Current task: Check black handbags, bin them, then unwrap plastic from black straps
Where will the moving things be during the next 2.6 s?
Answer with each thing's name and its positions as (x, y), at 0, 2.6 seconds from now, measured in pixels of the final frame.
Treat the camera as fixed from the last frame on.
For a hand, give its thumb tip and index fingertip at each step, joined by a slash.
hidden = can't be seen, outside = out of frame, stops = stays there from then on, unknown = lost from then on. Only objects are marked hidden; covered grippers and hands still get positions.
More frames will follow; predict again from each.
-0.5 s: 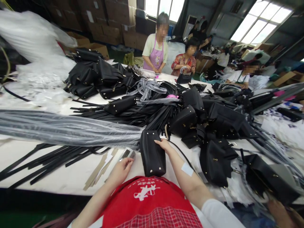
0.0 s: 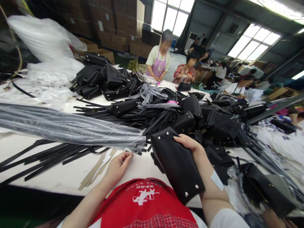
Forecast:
black handbag with gold studs: (177, 165) outside
left hand: (131, 156)/(132, 157) outside
right hand: (172, 139)/(170, 144) (186, 189)/(186, 193)

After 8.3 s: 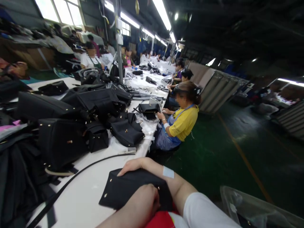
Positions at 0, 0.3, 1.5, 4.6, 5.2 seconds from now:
black handbag with gold studs: (134, 189) (135, 188) (149, 190) (152, 152) (128, 172)
left hand: (154, 203)/(156, 209) (155, 205)/(158, 206) (117, 188)/(117, 190) (83, 194)/(80, 217) (75, 203)/(68, 214)
right hand: (118, 176)/(123, 177) (118, 176)/(122, 175) (136, 172)/(136, 177) (146, 130)/(143, 136) (135, 150)/(136, 151)

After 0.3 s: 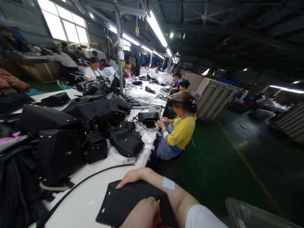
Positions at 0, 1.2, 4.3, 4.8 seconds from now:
black handbag with gold studs: (134, 203) (150, 203) (152, 161) (127, 185)
left hand: (156, 221)/(159, 223) (116, 202)/(116, 205) (81, 210)/outside (71, 220)/outside
right hand: (117, 189)/(121, 189) (135, 184)/(135, 190) (145, 140)/(143, 145) (135, 160)/(135, 162)

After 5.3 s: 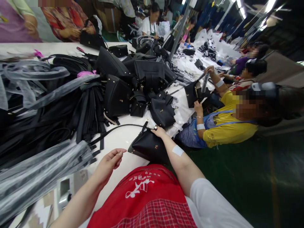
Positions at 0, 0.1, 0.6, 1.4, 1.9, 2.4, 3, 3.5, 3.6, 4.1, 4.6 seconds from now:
black handbag with gold studs: (149, 147) (149, 147) (141, 140) (141, 143) (143, 144) (144, 144) (144, 143) (143, 143) (144, 142) stops
left hand: (124, 152)/(125, 152) (124, 153)/(125, 153) (133, 160)/(133, 160) (139, 159)/(138, 168) (143, 159)/(144, 162) (140, 157)/(140, 155) (141, 158)/(140, 155) unknown

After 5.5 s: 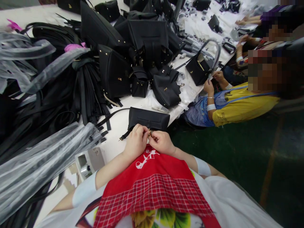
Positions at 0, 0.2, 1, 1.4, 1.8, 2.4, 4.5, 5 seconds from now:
black handbag with gold studs: (149, 121) (149, 121) (149, 119) (149, 118) (148, 118) (147, 121) hidden (174, 105)
left hand: (147, 131)/(148, 134) (146, 131)/(147, 134) (141, 127)/(139, 127) (141, 127)/(141, 125) (135, 124)/(132, 124) (119, 129)/(119, 125) (140, 130)/(141, 131) (144, 134)/(142, 132)
right hand: (150, 137)/(155, 143) (150, 136)/(154, 142) (143, 134)/(146, 135) (143, 133)/(146, 134) (144, 129)/(140, 127) (153, 122)/(151, 119) unknown

